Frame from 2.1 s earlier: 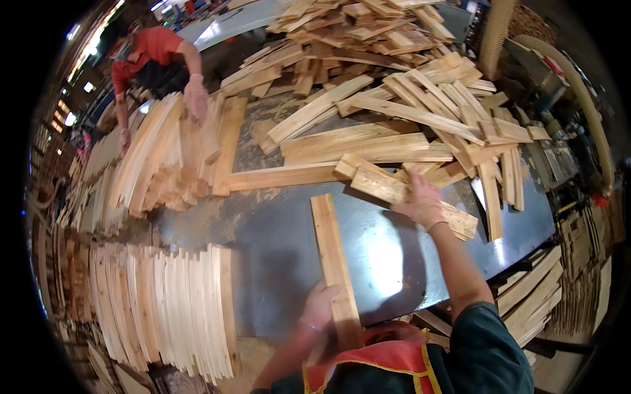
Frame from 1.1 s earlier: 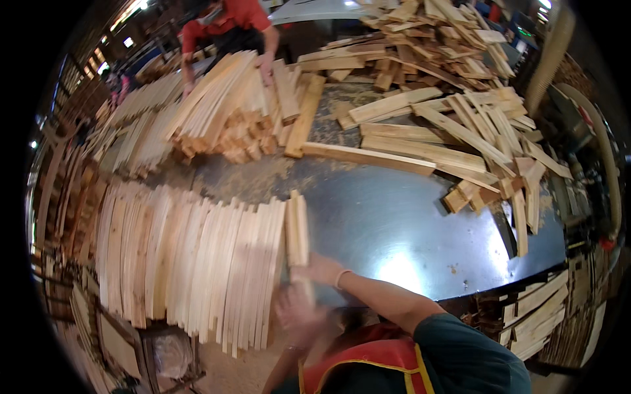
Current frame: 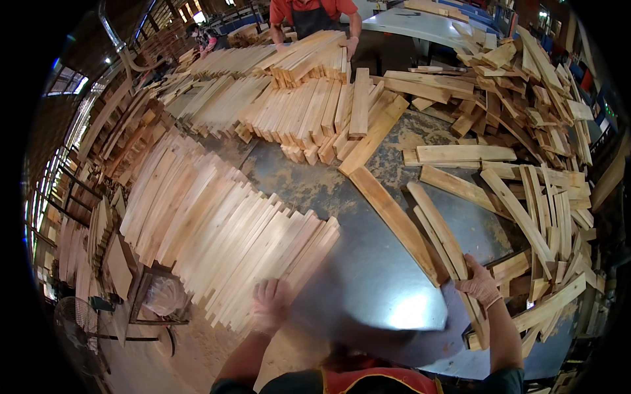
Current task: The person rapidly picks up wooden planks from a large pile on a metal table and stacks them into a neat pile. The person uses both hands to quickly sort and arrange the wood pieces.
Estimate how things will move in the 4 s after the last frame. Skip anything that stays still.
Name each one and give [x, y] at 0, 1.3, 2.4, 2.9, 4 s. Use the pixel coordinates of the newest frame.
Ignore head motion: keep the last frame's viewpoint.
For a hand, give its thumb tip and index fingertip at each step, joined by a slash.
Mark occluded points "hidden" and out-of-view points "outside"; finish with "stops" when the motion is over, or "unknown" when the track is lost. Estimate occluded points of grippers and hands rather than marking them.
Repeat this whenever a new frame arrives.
pair of wooden planks: [454, 256] [431, 310] hidden hidden hidden
wooden plank: [394, 225] [394, 225] [410, 224] [340, 292] hidden
bundle of aligned planks: hidden hidden [279, 280] [290, 294] [399, 176]
left hand: [285, 304]/[285, 283] [382, 343]/[381, 315] [282, 325]/[271, 307] [238, 317]/[245, 319] [315, 266]/[282, 209]
right hand: [455, 287]/[466, 255] [417, 314]/[451, 302] [411, 265]/[422, 235] [322, 313]/[336, 298] [380, 274]/[414, 226]

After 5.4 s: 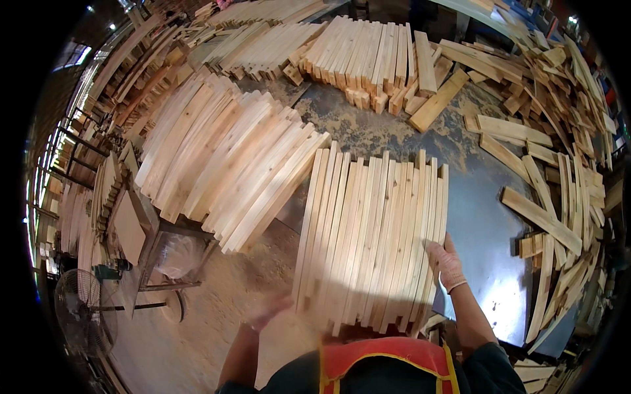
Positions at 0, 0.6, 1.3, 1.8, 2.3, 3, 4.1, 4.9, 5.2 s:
bundle of aligned planks: [375, 241] [377, 208] [357, 46] [370, 40] stops
wooden plank: hidden hidden hidden [584, 230] [575, 263] [442, 207] [317, 174] [304, 185] hidden
wooden plank: [542, 219] [542, 219] [542, 219] [542, 219] [542, 219] [542, 219] [542, 219] [493, 196] [454, 201]
wooden plank: hidden hidden hidden [542, 201] [542, 201] [542, 201] [542, 201] [521, 207] [480, 207]
left hand: [288, 293]/[292, 283] [322, 242]/[314, 209] [318, 39]/[319, 43] [313, 98]/[308, 78] [430, 219]/[442, 198] [413, 232]/[404, 225] [291, 204]/[286, 180] [417, 259]/[419, 233] [443, 239]/[428, 219]
right hand: [431, 240]/[434, 231] [435, 221]/[436, 214] [403, 44]/[403, 43] [463, 186]/[463, 184] [551, 265]/[549, 270] [516, 276]/[522, 269] [451, 249]/[461, 235] [516, 222]/[526, 209] [444, 238]/[458, 226]

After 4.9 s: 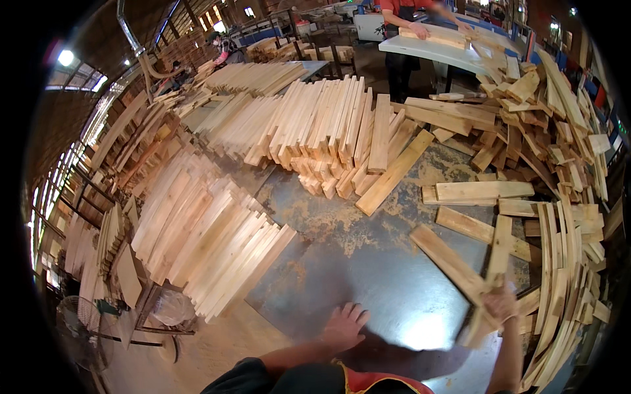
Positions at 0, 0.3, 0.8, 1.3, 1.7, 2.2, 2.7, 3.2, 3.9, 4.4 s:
wooden plank: [456, 271] [400, 285] [306, 277] [277, 250] hidden hidden hidden hidden hidden hidden
wooden plank: [493, 276] [440, 284] [400, 301] [392, 283] stops
bunch of loose planks: hidden hidden hidden [554, 345] [552, 343] [546, 333] [507, 338] [423, 313] [436, 305] [436, 305]
wooden plank: hidden hidden hidden hidden [594, 295] [594, 295] [557, 282] [437, 279] [408, 273] [447, 225]
wooden plank: hidden hidden hidden hidden hidden hidden hidden [411, 343] [413, 317] [411, 326]
left hand: [364, 337]/[367, 313] [386, 322]/[378, 300] [281, 303]/[278, 304] [312, 300]/[306, 281] [479, 313]/[482, 296] [510, 331]/[508, 332] [497, 336]/[503, 334] [359, 335]/[369, 322] [400, 317]/[393, 278] [400, 269]/[407, 234]
right hand: [484, 295]/[500, 276] [393, 318]/[415, 304] [346, 334]/[352, 321] [480, 354]/[486, 350] [576, 353]/[574, 358] [573, 327]/[571, 329] [521, 344]/[532, 334] [424, 328]/[445, 313] [412, 315]/[434, 302] [399, 349]/[420, 335]

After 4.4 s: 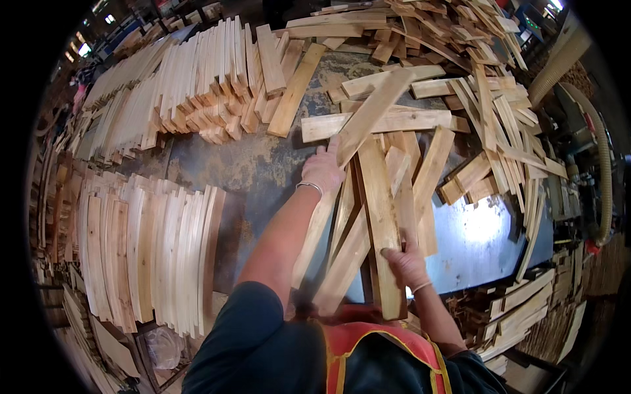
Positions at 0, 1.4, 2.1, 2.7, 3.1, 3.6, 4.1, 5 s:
wooden plank: [314, 231] [283, 230] [232, 262] [234, 252] hidden hidden hidden hidden
wooden plank: [382, 227] [225, 243] hidden hidden hidden hidden hidden hidden
wooden plank: [353, 246] [353, 246] [286, 249] [239, 241] hidden hidden hidden hidden
wooden plank: hidden [282, 199] [282, 199] [287, 213] [286, 234] [256, 255] [248, 230] hidden
wooden plank: hidden [352, 195] [315, 196] [312, 218] [310, 230] [307, 244] [297, 193] [278, 232]
left hand: [342, 176]/[333, 140] [307, 267]/[284, 238] [234, 289]/[239, 256] [272, 286]/[259, 264] [312, 305]/[305, 295] [262, 301]/[257, 295] [261, 291]/[248, 266] [282, 270]/[270, 253]
right hand: [384, 253]/[395, 232] [356, 232]/[378, 211] [279, 271]/[293, 237] [308, 235]/[321, 211] [305, 245]/[307, 216] [304, 278]/[320, 251] [319, 247]/[328, 220] [335, 148]/[342, 142]

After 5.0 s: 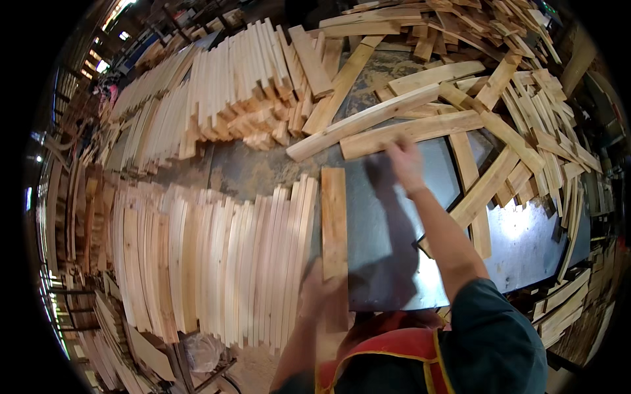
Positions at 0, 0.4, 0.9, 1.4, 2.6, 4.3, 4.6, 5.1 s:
wooden plank: [334, 241] [303, 253] [303, 257] hidden hidden hidden hidden hidden
wooden plank: [478, 197] [470, 203] [374, 252] [317, 211] hidden hidden hidden hidden
wooden plank: [471, 187] [471, 187] [471, 187] [471, 187] [471, 187] [408, 215] [376, 234] [343, 264]
wooden plank: hidden hidden hidden hidden [414, 214] [318, 244] hidden hidden
pair of wooden planks: [385, 126] [385, 126] [385, 126] [385, 126] [385, 126] [400, 131] [383, 152] [357, 264]
left hand: [338, 279]/[323, 261] [305, 304]/[294, 286] [328, 316]/[330, 298] [315, 272]/[303, 231] [373, 273]/[356, 249] [394, 275]/[382, 252] [373, 298]/[362, 281] [349, 298]/[337, 285]
right hand: [389, 150]/[395, 143] [462, 216]/[477, 204] [373, 277]/[379, 250] [331, 317]/[313, 299] [410, 227]/[411, 216] [428, 140]/[417, 120] [428, 179]/[417, 156] [352, 311]/[360, 283]

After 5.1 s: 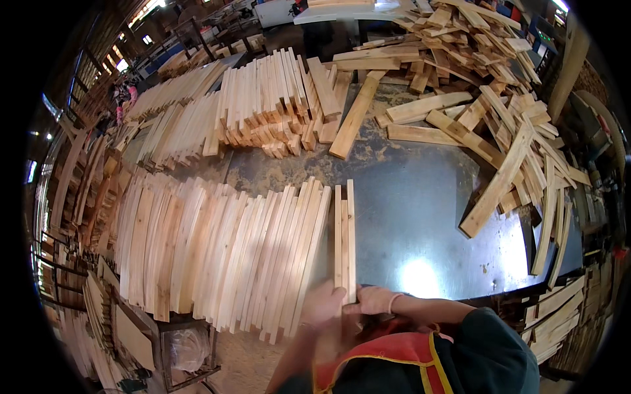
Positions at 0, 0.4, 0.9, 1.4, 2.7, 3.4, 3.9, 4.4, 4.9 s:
pair of wooden planks: [350, 251] [339, 246] [354, 237] [354, 237] hidden hidden hidden hidden hidden
wooden plank: [501, 182] [501, 182] [471, 186] [415, 211] [344, 243] hidden hidden hidden hidden
wooden plank: hidden [530, 119] [530, 119] [490, 126] [355, 244] hidden hidden hidden hidden
wooden plank: hidden hidden hidden [540, 181] [531, 190] [464, 224] [348, 249] [343, 239] [343, 239]
wooden plank: hidden hidden [536, 231] [536, 231] [536, 231] [521, 218] [363, 249] [353, 243] [353, 243]
left hand: [342, 289]/[332, 280] [321, 278]/[302, 259] [421, 261]/[402, 229] [402, 265]/[391, 238] [384, 294]/[375, 262] [443, 280]/[437, 246] [361, 311]/[347, 284] [401, 292]/[397, 261] [480, 209]/[476, 185]
right hand: [344, 303]/[353, 282] [359, 254]/[358, 245] [458, 220]/[460, 206] [469, 153]/[479, 131] [512, 210]/[529, 202] [522, 233]/[530, 218] [367, 279]/[375, 271] [516, 244]/[516, 241] [545, 260]/[555, 260]

